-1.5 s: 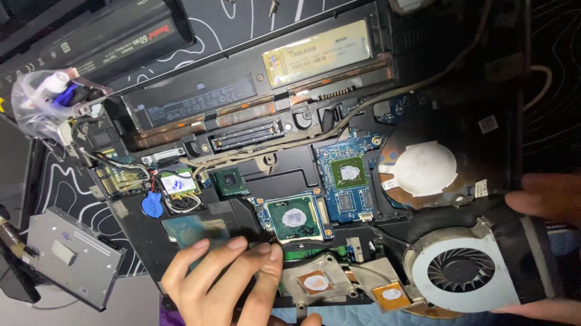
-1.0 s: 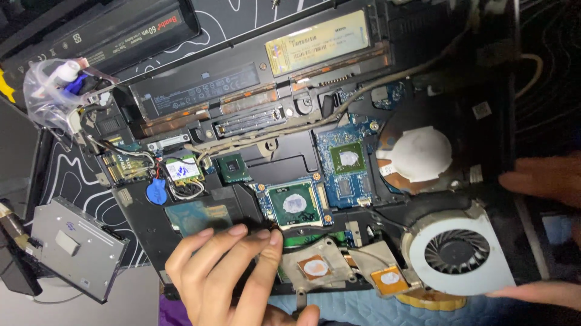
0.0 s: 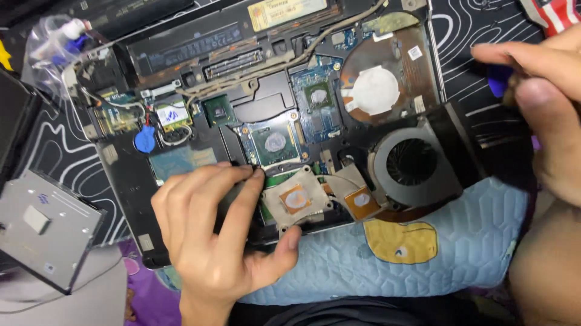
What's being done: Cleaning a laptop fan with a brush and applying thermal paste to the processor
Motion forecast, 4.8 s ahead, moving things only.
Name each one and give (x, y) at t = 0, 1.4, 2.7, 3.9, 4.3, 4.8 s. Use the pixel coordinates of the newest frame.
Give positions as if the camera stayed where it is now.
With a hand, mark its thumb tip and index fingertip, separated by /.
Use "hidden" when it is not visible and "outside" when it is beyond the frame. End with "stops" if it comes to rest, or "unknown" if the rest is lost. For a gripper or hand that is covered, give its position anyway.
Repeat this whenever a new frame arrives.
small black precision screwdriver: (516, 71) (331, 98) hidden (534, 15) (475, 55) (484, 66)
left hand: (297, 231)/(262, 180) (290, 233)/(256, 188) (333, 209)/(293, 131) (257, 130)/(251, 131) (336, 152)/(305, 99) (359, 170)/(319, 93)
right hand: (522, 92)/(483, 57) (353, 95)/(342, 101) (567, 25)/(541, 42) (521, 31)/(500, 51) (460, 43)/(459, 34) (467, 48)/(468, 31)

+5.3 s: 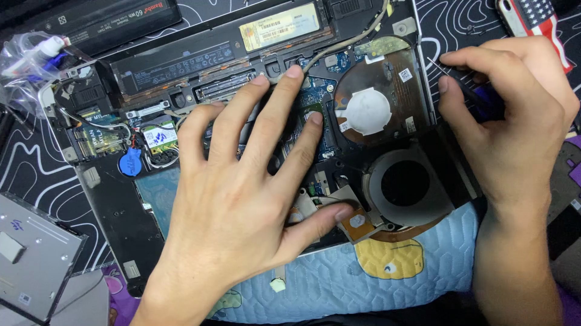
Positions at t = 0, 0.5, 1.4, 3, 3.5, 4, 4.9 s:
left hand: (356, 205)/(311, 122) (259, 183)/(231, 137) (270, 158)/(293, 150) outside outside outside outside/(10, 212)

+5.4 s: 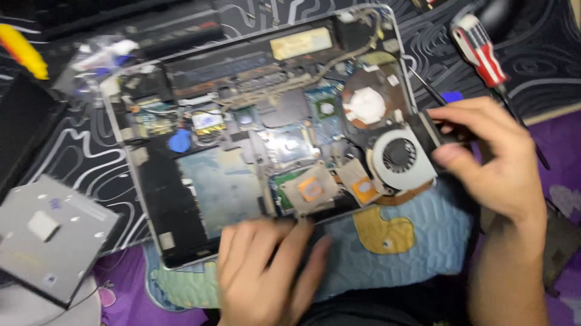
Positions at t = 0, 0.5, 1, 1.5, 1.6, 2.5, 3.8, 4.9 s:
laptop cooling fan with copper heatsink: (388, 161) (387, 158) (351, 113) (349, 105) (346, 104) (362, 109) (310, 162) (203, 299)
left hand: (328, 239)/(310, 222) (424, 182)/(373, 140) (355, 178)/(315, 106) (341, 159)/(315, 132) (340, 155)/(323, 136) (348, 166)/(332, 144) (285, 211)/(308, 220) outside/(227, 299)
right hand: (436, 146)/(434, 113) (437, 153)/(432, 148) (406, 85)/(408, 98) (433, 80)/(410, 90) (406, 104)/(402, 119) (358, 135)/(355, 114) (365, 213)/(349, 202) (188, 195)/(192, 186)

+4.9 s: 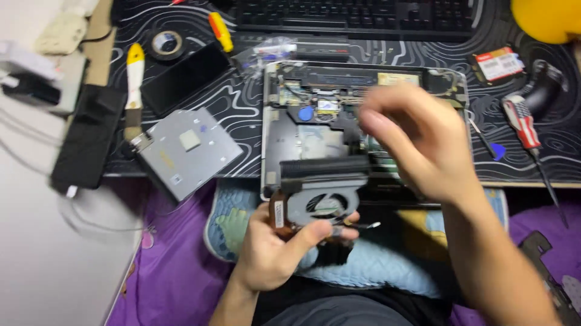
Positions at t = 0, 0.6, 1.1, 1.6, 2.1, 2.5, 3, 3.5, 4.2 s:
laptop cooling fan with copper heatsink: (318, 208) (217, 201) (227, 172) (314, 156) (309, 167) (298, 161) (292, 143) (275, 153) (204, 174)
brush with yellow and white handle: (134, 91) (145, 97) (267, 25) (447, 147) (418, 144) (414, 120) (365, 93) (381, 80) (262, 126)
left hand: (330, 225)/(342, 208) (222, 204)/(231, 199) (205, 179)/(222, 184) (323, 162)/(325, 158) (321, 174)/(317, 166) (308, 164)/(301, 151) (302, 145)/(288, 125) (287, 154)/(270, 135) (209, 172)/(203, 156)
right hand: (369, 117)/(366, 117) (134, 67)/(135, 56) outside/(381, 15) (405, 145)/(408, 141) (382, 143)/(387, 142) (369, 117)/(370, 122) (351, 91)/(351, 100) (343, 83)/(342, 101) (237, 131)/(252, 143)

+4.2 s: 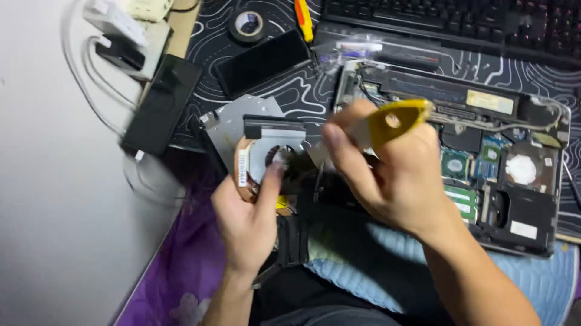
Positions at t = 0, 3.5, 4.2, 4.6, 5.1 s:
laptop cooling fan with copper heatsink: (271, 165) (259, 149) (270, 190) (275, 203) (268, 202)
brush with yellow and white handle: (359, 134) hidden (356, 241) (461, 249) (441, 203)
left hand: (278, 164)/(272, 146) (265, 146)/(269, 138) (253, 202)/(267, 181) (264, 198)/(280, 193) (291, 205)/(298, 202)

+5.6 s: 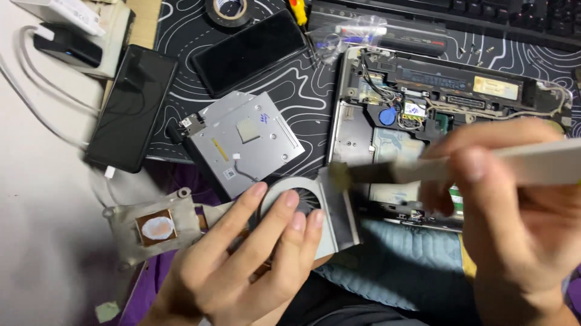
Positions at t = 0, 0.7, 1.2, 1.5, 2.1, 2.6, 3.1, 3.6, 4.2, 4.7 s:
laptop cooling fan with copper heatsink: (281, 219) (297, 261) (264, 316) (292, 252) (306, 244) (291, 261) (306, 255) (313, 245) (293, 245) (301, 246)
brush with yellow and white handle: (458, 168) (465, 208) (484, 285) (496, 209) (472, 267) (417, 289) (400, 291) (350, 314) (446, 274) (407, 269)
left hand: (314, 226)/(320, 219) (324, 286)/(337, 281) (312, 317)/(298, 285) (271, 256)/(282, 245) (293, 259)/(268, 229) (278, 289)/(268, 246) (297, 280)/(286, 247) (289, 273)/(289, 236) (275, 270)/(273, 234) (292, 276)/(291, 224)
right hand: (471, 155)/(449, 156) (543, 206)/(494, 151) (513, 197)/(485, 194) (537, 235)/(520, 171) (496, 291)/(473, 262) (452, 290)/(427, 266) (432, 300)/(420, 281) outside/(395, 320) (494, 303)/(482, 293) outside/(436, 282)

